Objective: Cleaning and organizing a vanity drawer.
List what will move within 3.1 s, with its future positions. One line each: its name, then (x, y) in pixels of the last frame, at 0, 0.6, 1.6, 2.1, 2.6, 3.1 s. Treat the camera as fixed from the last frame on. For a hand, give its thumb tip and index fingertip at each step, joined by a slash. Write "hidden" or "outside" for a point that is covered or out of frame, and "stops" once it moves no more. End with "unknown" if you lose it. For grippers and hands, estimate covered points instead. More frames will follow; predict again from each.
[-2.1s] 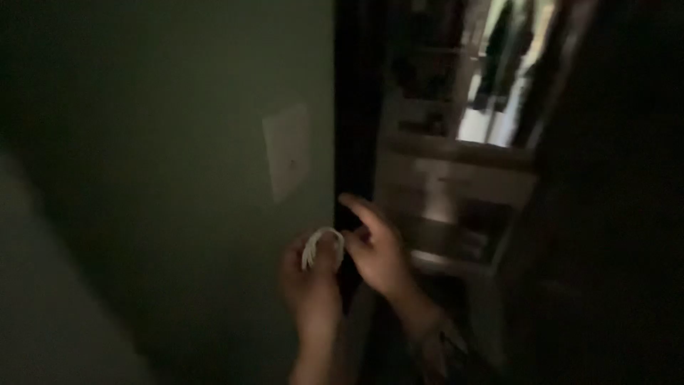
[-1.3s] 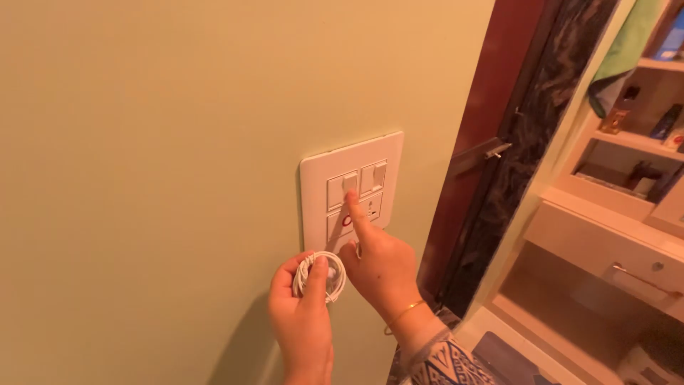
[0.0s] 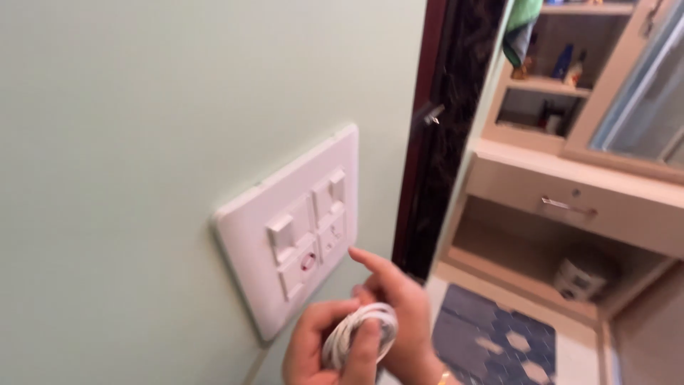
coiled white earphones: (360, 335) (565, 245) (634, 159) (640, 160) (615, 174) (603, 202)
left hand: (364, 322)/(349, 307) (557, 246)/(550, 245) (593, 182)/(581, 171) (586, 199)/(570, 181) (579, 203)/(567, 188) (577, 201)/(570, 199)
right hand: (360, 297)/(358, 254) (569, 269)/(559, 261) (639, 182)/(634, 186) (645, 182)/(639, 185) (620, 192)/(615, 195) (606, 219)/(605, 221)

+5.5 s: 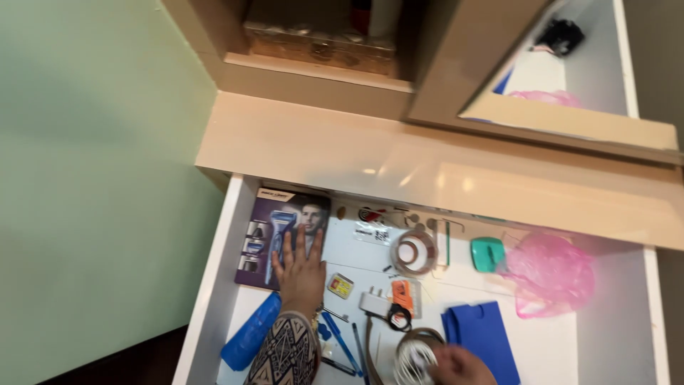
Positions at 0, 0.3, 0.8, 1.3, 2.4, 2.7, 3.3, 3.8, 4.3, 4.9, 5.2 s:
coiled white earphones: (415, 361) (300, 242) (287, 226) stops
short white cable: hidden hidden hidden (393, 274) (277, 268) (261, 210) (248, 214) stops
white charger with coiled black cable: (385, 309) (385, 309) (385, 309) (385, 309) (385, 309) (385, 309) (385, 309) (389, 285) (394, 311) (374, 302) (385, 323)
left hand: (326, 265)/(319, 229) (308, 273)/(298, 248) (300, 286)/(298, 272) (375, 279)/(374, 279) (271, 243)/(270, 239) (238, 245)/(241, 226) (268, 273)/(274, 258) (316, 307)/(321, 298) (383, 323)/(386, 318) (367, 318)/(368, 319) (366, 322)/(370, 317)
right hand: (421, 353)/(417, 337) (322, 244)/(329, 241) (387, 222)/(387, 212) (407, 275)/(397, 269) (281, 282)/(279, 287) (271, 228)/(278, 227) (287, 288)/(304, 261) (382, 295)/(396, 281) (414, 313)/(404, 298) (403, 368)/(398, 327) (379, 370)/(384, 355)

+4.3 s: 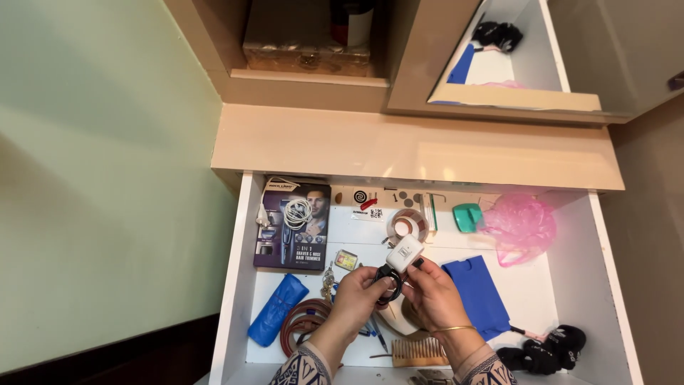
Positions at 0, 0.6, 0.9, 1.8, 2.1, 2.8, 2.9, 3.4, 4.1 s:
white charger with coiled black cable: (397, 267) (378, 257) (390, 266) (373, 266) (380, 275) (392, 280) (381, 274) (307, 254) (275, 205)
left hand: (388, 279)/(390, 276) (375, 274)/(376, 276) (375, 275)/(377, 272) (355, 277)/(359, 270) (362, 280)/(364, 273) (368, 289)/(372, 280) (358, 287)/(361, 277) (303, 278)/(303, 266) (294, 292)/(297, 285)
right hand: (413, 267)/(403, 258) (410, 294)/(401, 264) (391, 304)/(393, 292) (381, 289)/(369, 285) (380, 294)/(367, 288) (398, 291)/(388, 282) (401, 283)/(395, 281) (319, 267)/(316, 259) (285, 216)/(286, 208)

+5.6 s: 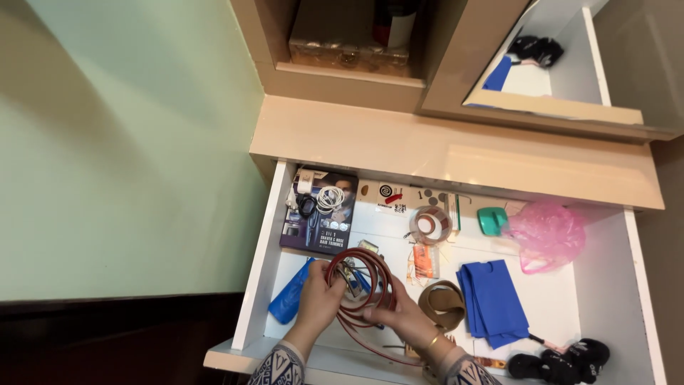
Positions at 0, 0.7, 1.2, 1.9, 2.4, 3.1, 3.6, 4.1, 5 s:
red-brown leather belt: (360, 286) (335, 236) (316, 247) (409, 357) (390, 321) (381, 296) (353, 291) (262, 264) (319, 301)
blue plastic pouch: (291, 293) (291, 293) (291, 293) (291, 293) (291, 293) (291, 293) (291, 293) (292, 303) (281, 311)
left hand: (340, 278)/(330, 268) (329, 252)/(329, 239) (313, 256)/(312, 243) (400, 338)/(413, 323) (389, 300)/(358, 249) (378, 274)/(369, 263) (336, 286)/(333, 267) (249, 266)/(240, 242) (312, 294)/(299, 277)
right hand: (366, 313)/(377, 276) (394, 354)/(384, 331) (464, 374)/(441, 346) (422, 269)/(417, 265) (391, 272)/(385, 269) (380, 299)/(388, 247) (368, 303)/(372, 260) (300, 316)/(287, 307) (329, 296)/(333, 286)

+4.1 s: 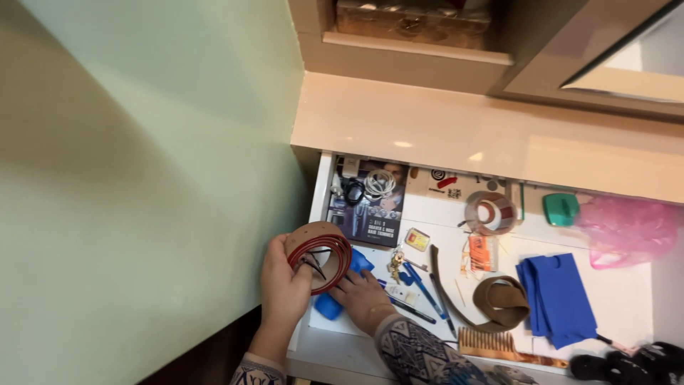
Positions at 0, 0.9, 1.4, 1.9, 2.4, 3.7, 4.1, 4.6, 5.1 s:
red-brown leather belt: (317, 259) (371, 292) (350, 274) stops
black pen with blue cap: (409, 309) (409, 309) (409, 309) (409, 309) (409, 309) (409, 309) (409, 309) (423, 333) (424, 318)
pair of blue pens: (430, 293) (430, 293) (430, 293) (430, 293) (430, 293) (430, 293) (430, 293) (430, 293) (459, 282)
olive-brown fabric belt: (499, 302) (499, 302) (499, 302) (499, 302) (497, 300) (475, 304) (509, 298) stops
small white tube with blue cap: (398, 291) (398, 291) (398, 291) (419, 311) stops
left hand: (303, 261)/(292, 234) (363, 284)/(347, 265) (368, 292)/(346, 253) (368, 294)/(349, 255) (423, 312)/(414, 269) (415, 309)/(406, 273) (393, 313)/(404, 305) (381, 332)/(385, 331) (395, 332)/(389, 328)
right hand: (349, 305)/(334, 294) (382, 288)/(383, 275) (357, 287)/(364, 281) (411, 327)/(424, 304) (489, 291)/(496, 269) (458, 214)/(460, 192) (452, 316)/(447, 308) (456, 314)/(459, 301) (445, 306)/(457, 304)

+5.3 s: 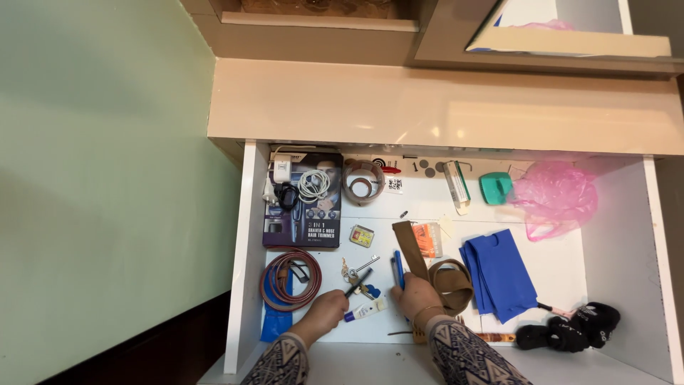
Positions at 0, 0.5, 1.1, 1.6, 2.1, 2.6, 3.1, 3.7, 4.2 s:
black pen with blue cap: (358, 283) (368, 261) (391, 259) (336, 178) (301, 175) (338, 174) (329, 165) (338, 184) (338, 184)
pair of blue pens: (399, 271) (396, 284) (397, 258) (340, 178) (304, 176) (342, 175) (329, 165) (331, 183) (331, 183)
left hand: (344, 300)/(345, 309) (381, 283)/(386, 278) (387, 288)/(392, 268) (333, 254)/(325, 241) (306, 257)/(304, 242) (298, 253)/(291, 238) (304, 255)/(299, 241) (319, 256)/(316, 243) (406, 288)/(397, 247)
right hand: (395, 289)/(403, 290) (399, 283)/(390, 281) (385, 273)/(383, 272) (339, 198)/(342, 192) (307, 202)/(318, 180) (339, 212)/(356, 178) (314, 202)/(339, 172) (391, 228)/(413, 198) (464, 289)/(458, 269)

